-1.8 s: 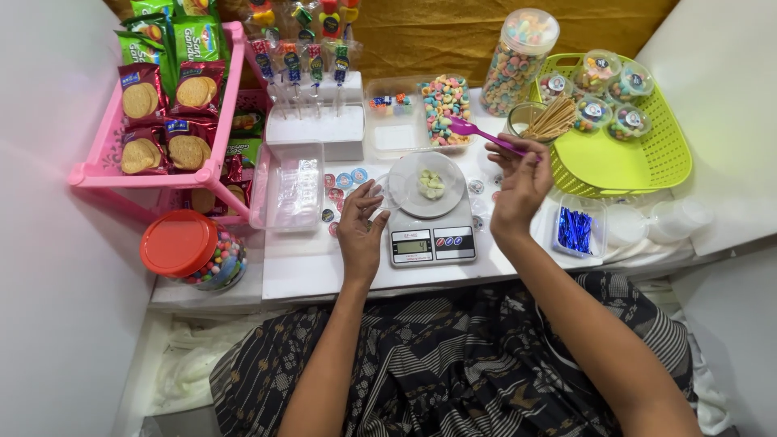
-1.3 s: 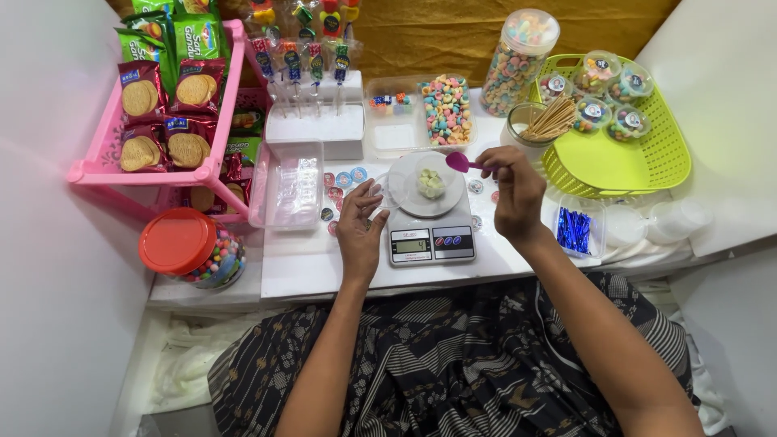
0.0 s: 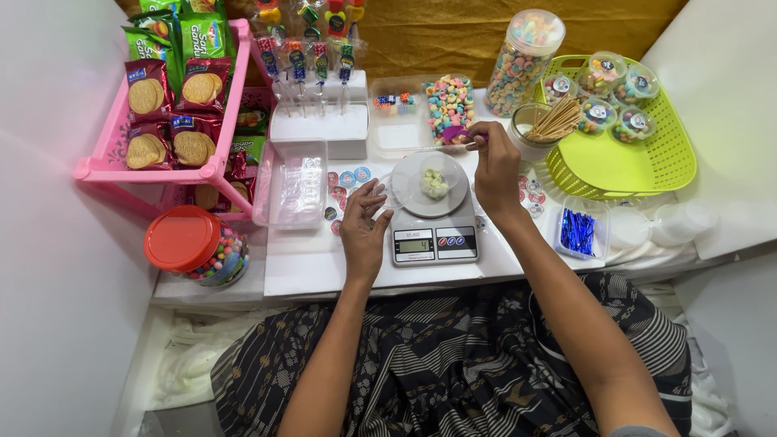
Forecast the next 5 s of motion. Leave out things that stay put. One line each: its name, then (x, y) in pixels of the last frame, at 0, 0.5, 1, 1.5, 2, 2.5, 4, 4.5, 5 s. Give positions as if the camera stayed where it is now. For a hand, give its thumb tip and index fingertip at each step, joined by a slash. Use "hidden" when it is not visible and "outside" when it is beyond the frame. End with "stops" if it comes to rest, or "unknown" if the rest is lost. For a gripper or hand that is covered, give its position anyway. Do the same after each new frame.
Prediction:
purple plastic spoon: (463, 135) (460, 132) (458, 133) (432, 129) (425, 116) (422, 125) (418, 117) (411, 129) (432, 117)
right hand: (479, 131)/(469, 135) (479, 130)/(469, 136) (482, 129)/(471, 135) (446, 125)/(437, 126) (440, 93)/(430, 99) (444, 91)/(438, 95) (445, 85)/(435, 93) (443, 99)/(433, 104) (480, 101)/(467, 100)

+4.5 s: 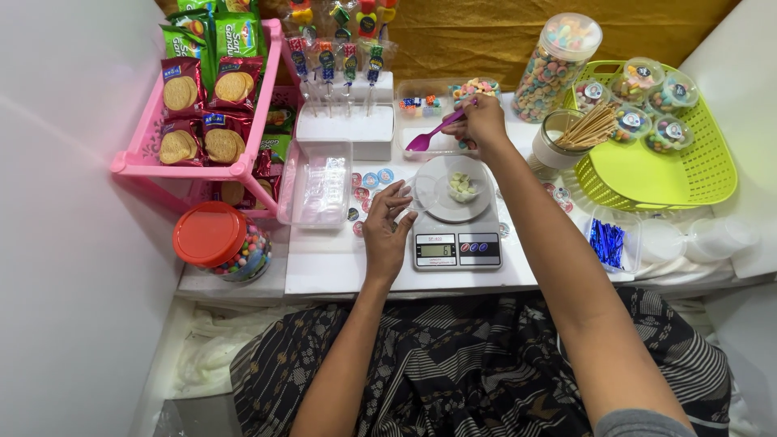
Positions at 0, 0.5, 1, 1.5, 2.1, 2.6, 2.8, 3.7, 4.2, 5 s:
purple plastic spoon: (436, 130) (458, 119) (506, 164) (511, 141) (488, 128) (506, 122) (505, 117) (482, 99) (481, 100) (503, 94)
right hand: (470, 100)/(459, 105) (507, 103)/(495, 102) (543, 147)/(528, 152) (546, 127)/(529, 129) (524, 108)/(508, 114) (540, 102)/(524, 109) (535, 100)/(521, 106) (521, 73)/(505, 84) (507, 71)/(499, 86) (524, 71)/(520, 77)

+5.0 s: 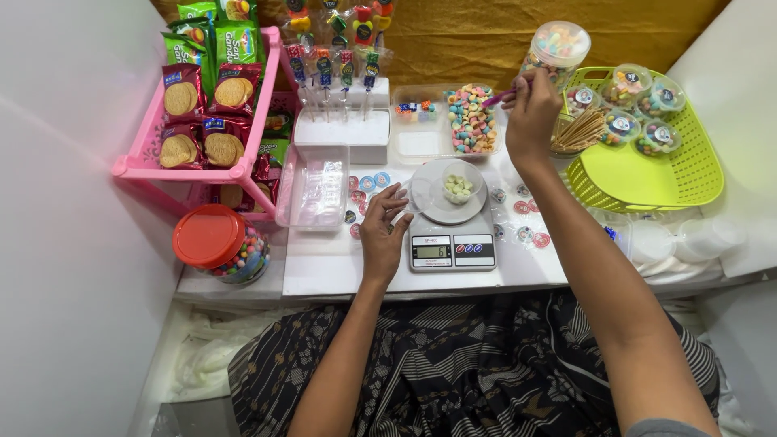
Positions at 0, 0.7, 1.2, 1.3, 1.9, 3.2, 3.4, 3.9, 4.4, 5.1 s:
purple plastic spoon: (498, 98) (490, 100) (493, 102) (494, 103) (495, 103) (478, 90) (479, 91) (482, 88) (480, 93) (487, 103)
right hand: (518, 76)/(514, 82) (504, 88)/(497, 94) (514, 93)/(506, 92) (521, 94)/(507, 94) (522, 94)/(506, 96) (490, 55)/(488, 68) (491, 54)/(489, 66) (499, 52)/(495, 66) (495, 56)/(491, 68) (518, 97)/(505, 97)

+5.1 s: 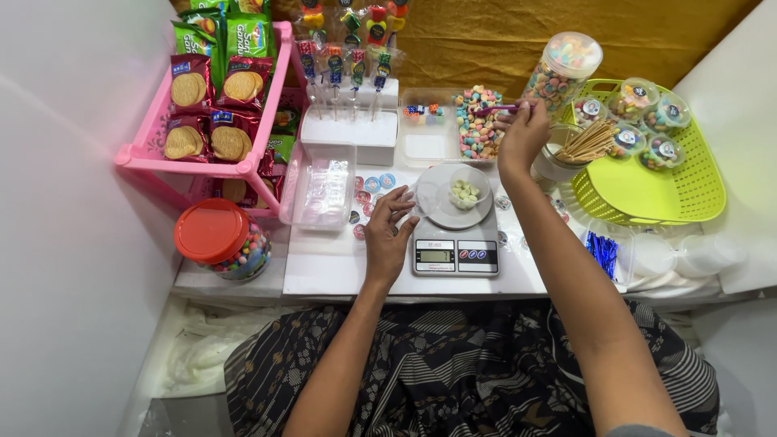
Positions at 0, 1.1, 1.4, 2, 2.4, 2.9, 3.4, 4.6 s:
purple plastic spoon: (498, 108) (501, 114) (502, 115) (509, 122) (506, 125) (505, 135) (509, 144) (485, 117)
right hand: (529, 104)/(516, 103) (526, 114)/(516, 112) (534, 118)/(525, 112) (538, 129)/(529, 120) (539, 133)/(529, 124) (538, 146)/(527, 135) (547, 156)/(535, 145) (510, 115)/(496, 114)

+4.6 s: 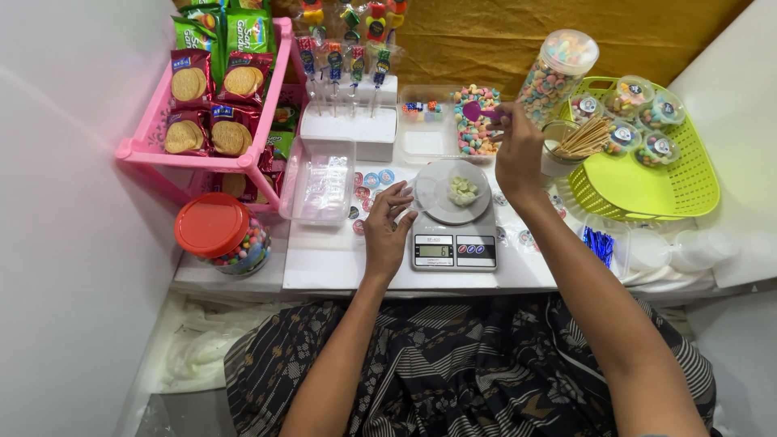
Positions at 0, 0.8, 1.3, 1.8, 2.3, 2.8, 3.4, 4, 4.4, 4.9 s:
purple plastic spoon: (484, 113) (478, 115) (479, 114) (468, 117) (467, 125) (485, 97) (493, 114) (489, 119) stops
right hand: (509, 111)/(495, 110) (500, 110)/(487, 111) (505, 97)/(496, 111) (482, 110)/(480, 120) (477, 142)/(476, 137) (506, 98)/(501, 100) (515, 96)/(514, 100) (504, 97)/(506, 103) (502, 95)/(505, 101) (502, 109)/(504, 112)

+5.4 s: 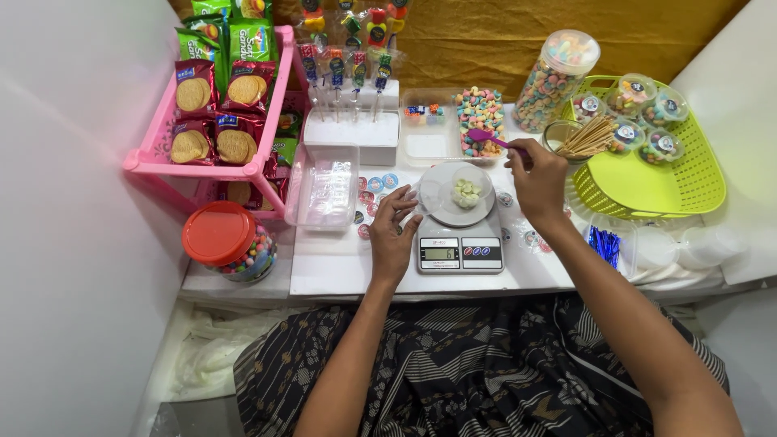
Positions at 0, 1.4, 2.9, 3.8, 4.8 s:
purple plastic spoon: (494, 140) (507, 187) (500, 192) (516, 161) (504, 137)
right hand: (511, 150)/(507, 146) (529, 204)/(520, 204) (520, 190)/(508, 194) (551, 159)/(536, 164) (528, 118)/(519, 134)

